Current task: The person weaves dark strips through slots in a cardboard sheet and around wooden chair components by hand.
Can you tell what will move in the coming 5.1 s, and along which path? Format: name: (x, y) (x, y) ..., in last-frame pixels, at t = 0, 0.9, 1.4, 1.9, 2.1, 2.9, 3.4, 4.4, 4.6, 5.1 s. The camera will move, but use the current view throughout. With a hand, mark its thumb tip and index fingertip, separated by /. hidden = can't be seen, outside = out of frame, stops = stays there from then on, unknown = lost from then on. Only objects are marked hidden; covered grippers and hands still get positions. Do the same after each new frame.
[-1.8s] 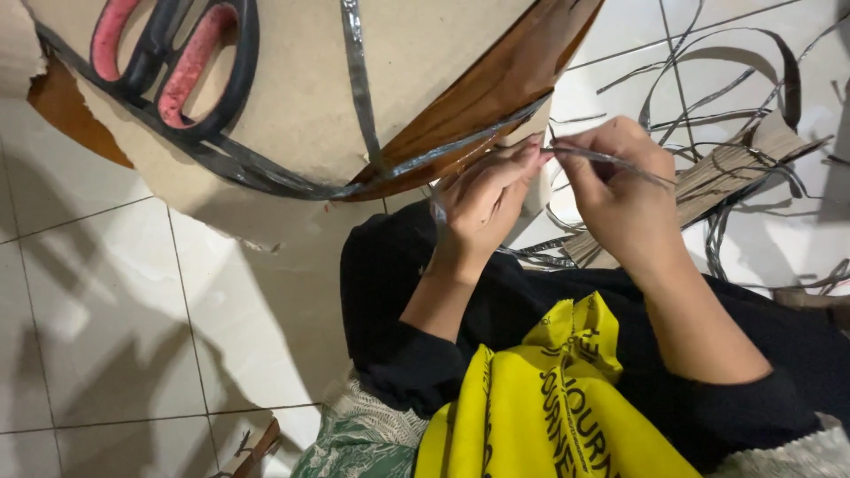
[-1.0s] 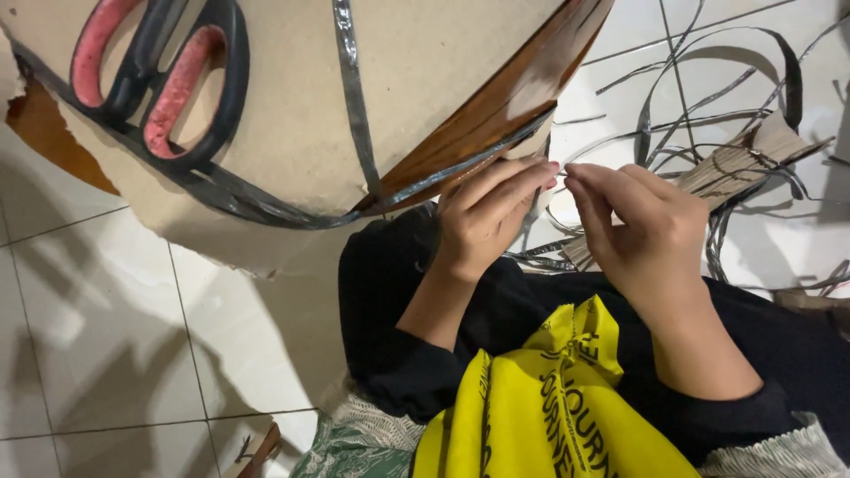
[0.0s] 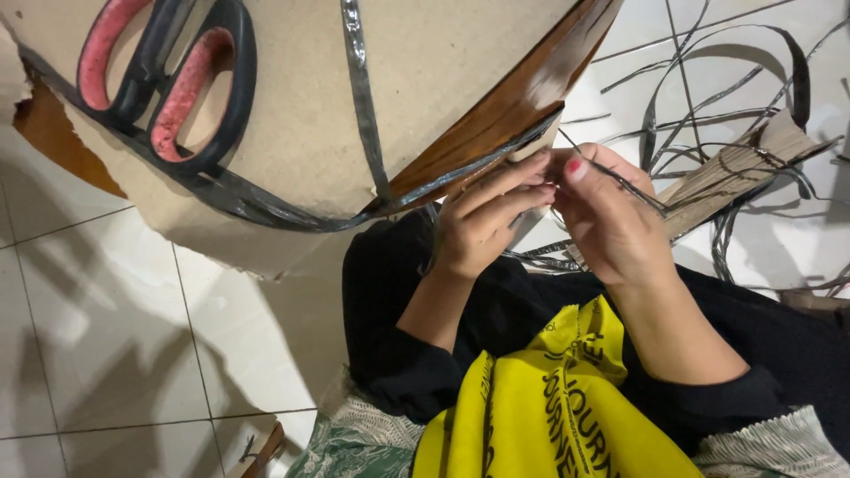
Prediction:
dark plastic raffia strip: (571, 153) (530, 192) (526, 172) (526, 186) (529, 174) (529, 176) (517, 173) stops
left hand: (547, 193)/(556, 195) (492, 175)/(499, 166) (518, 180)/(515, 154) (529, 176)/(526, 187) (521, 181)/(527, 170) (526, 188)/(525, 171) (516, 180)/(512, 174) (525, 175)/(504, 165) (540, 173)/(514, 174) (522, 190)/(508, 175)
right hand: (569, 168)/(560, 187) (553, 191)/(553, 218) (545, 182)/(538, 189) (540, 206)/(535, 201) (533, 232)/(528, 218) (559, 181)/(544, 190) (561, 178)/(520, 177) (554, 173)/(517, 171) (558, 168)/(522, 170) (543, 162)/(522, 173)

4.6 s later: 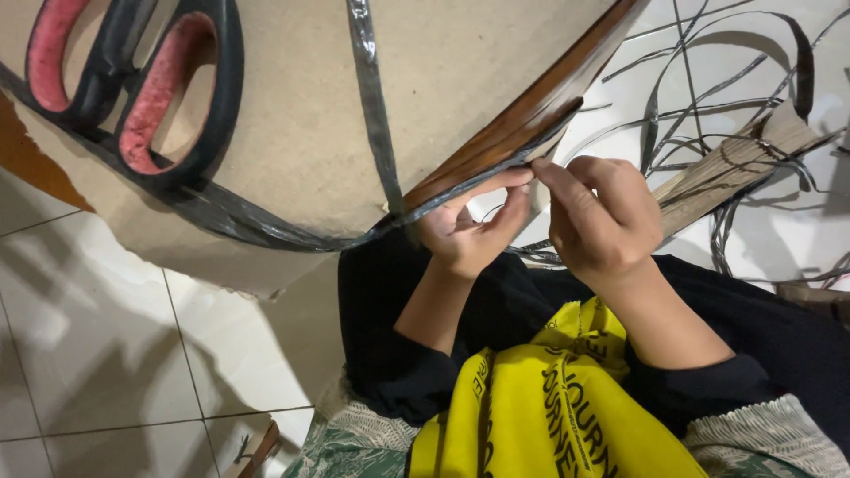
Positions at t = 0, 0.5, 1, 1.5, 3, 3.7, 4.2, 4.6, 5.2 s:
dark plastic raffia strip: (531, 167) (528, 173) (522, 173) (531, 143) stops
dark plastic raffia strip: hidden hidden hidden hidden hidden hidden (664, 168) (622, 133) (554, 128)
left hand: (552, 172)/(524, 173) (530, 189)/(516, 172) (524, 177)/(503, 150) (503, 170)/(495, 161) (560, 202)/(560, 195) (569, 264)/(567, 239) (570, 263)/(572, 237) (530, 231)/(521, 222) (488, 142)/(475, 139)
right hand: (573, 168)/(534, 170) (557, 161)/(534, 174) (537, 176)/(526, 184) (726, 138)/(730, 152) outside (689, 185)/(700, 164) (668, 174)/(675, 158) (620, 154)/(629, 123) (561, 121)/(543, 130)

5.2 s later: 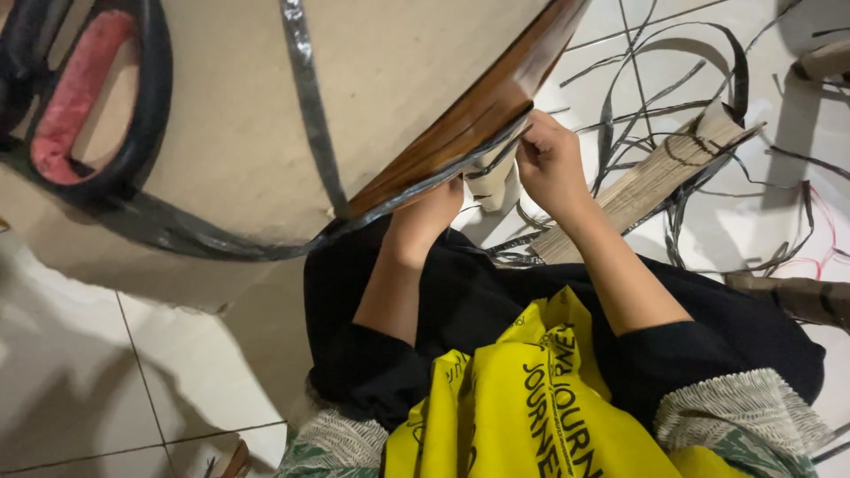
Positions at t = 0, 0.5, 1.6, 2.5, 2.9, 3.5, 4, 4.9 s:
dark plastic raffia strip: (513, 141) (513, 137) (516, 202) (503, 209) (506, 198) (513, 204) (471, 197) (491, 179)
left hand: (451, 155)/(439, 152) (446, 155)/(441, 162) (496, 197)/(509, 196) (495, 214)/(507, 215) (497, 219)/(506, 229) (499, 224)/(506, 232) (445, 176)/(455, 210) (424, 164)/(432, 162)
right hand: (520, 134)/(503, 143) (519, 145)/(507, 149) (499, 247)/(500, 250) (503, 197)/(501, 206) (504, 198)/(499, 193) (528, 173)/(507, 197) (467, 256)/(485, 250) (508, 195)/(515, 196)

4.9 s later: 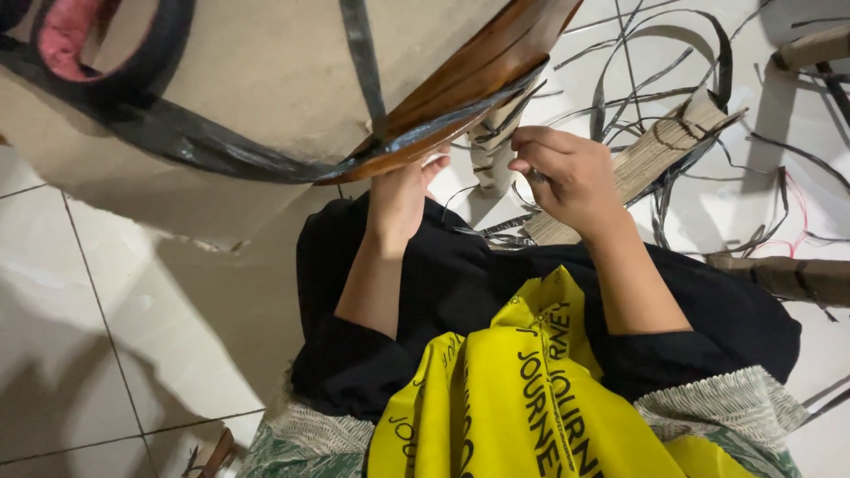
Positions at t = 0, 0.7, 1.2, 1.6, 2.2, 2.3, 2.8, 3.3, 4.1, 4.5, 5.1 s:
left hand: (426, 135)/(434, 133) (508, 161)/(507, 160) (495, 163)/(498, 157) (485, 159)/(498, 157) (505, 157)/(494, 159) (503, 155)/(495, 157) (493, 153)/(478, 147) (486, 160)/(471, 145) (485, 158)/(479, 150) (485, 172)/(480, 161) (477, 170)/(476, 156)
right hand: (514, 163)/(518, 167) (519, 171)/(526, 180) (499, 211)/(502, 215) (490, 186)/(491, 174) (504, 165)/(508, 172) (503, 165)/(506, 171) (505, 163)/(496, 170) (504, 156)/(496, 159) (501, 157)/(496, 159) (491, 169)/(491, 166) (485, 171)/(489, 167)

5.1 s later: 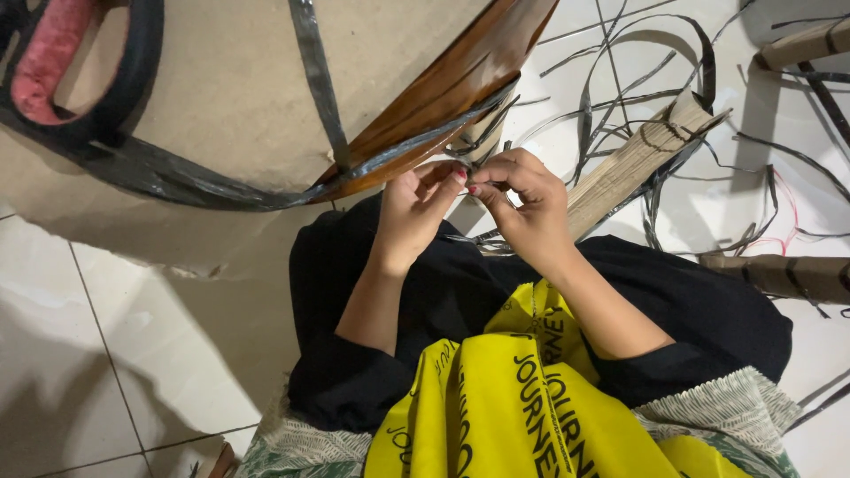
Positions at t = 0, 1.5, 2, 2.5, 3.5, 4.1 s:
dark plastic raffia strip: (470, 173) (471, 160) (485, 146) (494, 149) stops
left hand: (465, 180)/(463, 166) (435, 159)/(438, 147) (456, 177)/(447, 178) (489, 269)/(481, 253) (512, 253)/(505, 230) (509, 252)/(507, 232)
right hand: (471, 182)/(475, 177) (499, 143)/(501, 155) (600, 189)/(597, 185) (609, 239)/(605, 221) (510, 237)/(507, 237) (550, 189)/(568, 174)

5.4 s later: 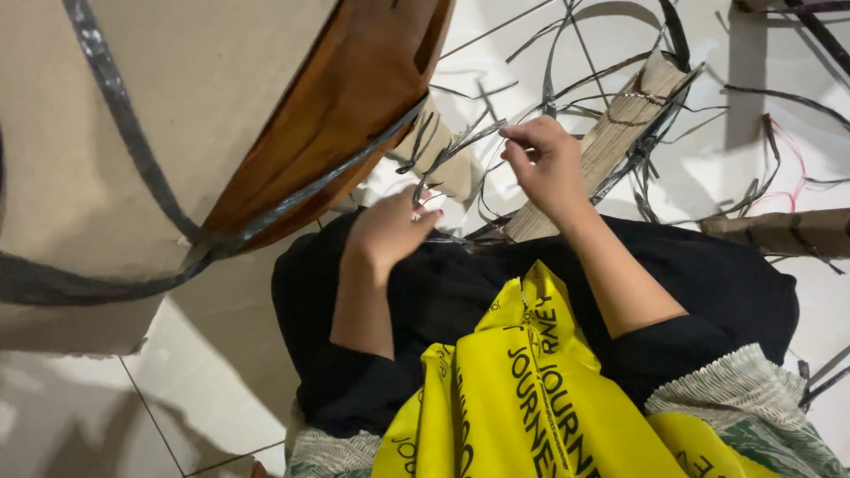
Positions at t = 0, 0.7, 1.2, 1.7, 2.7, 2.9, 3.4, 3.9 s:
dark plastic raffia strip: (475, 137) (466, 146) (451, 186) (456, 198) (464, 195) (465, 195) (458, 195) (463, 189)
left hand: (437, 218)/(425, 206) (419, 179)/(416, 180) (426, 210)/(426, 216) (443, 206)/(455, 202) (454, 196)/(467, 178) (461, 201)/(459, 194) (431, 194)/(458, 215) (449, 200)/(455, 197)
right hand: (509, 145)/(502, 130) (470, 141)/(453, 146) (476, 168)/(469, 169) (470, 199)/(465, 201) (474, 195)/(475, 184) (468, 199)/(470, 197) (472, 196)/(465, 190) (473, 176)/(460, 198)

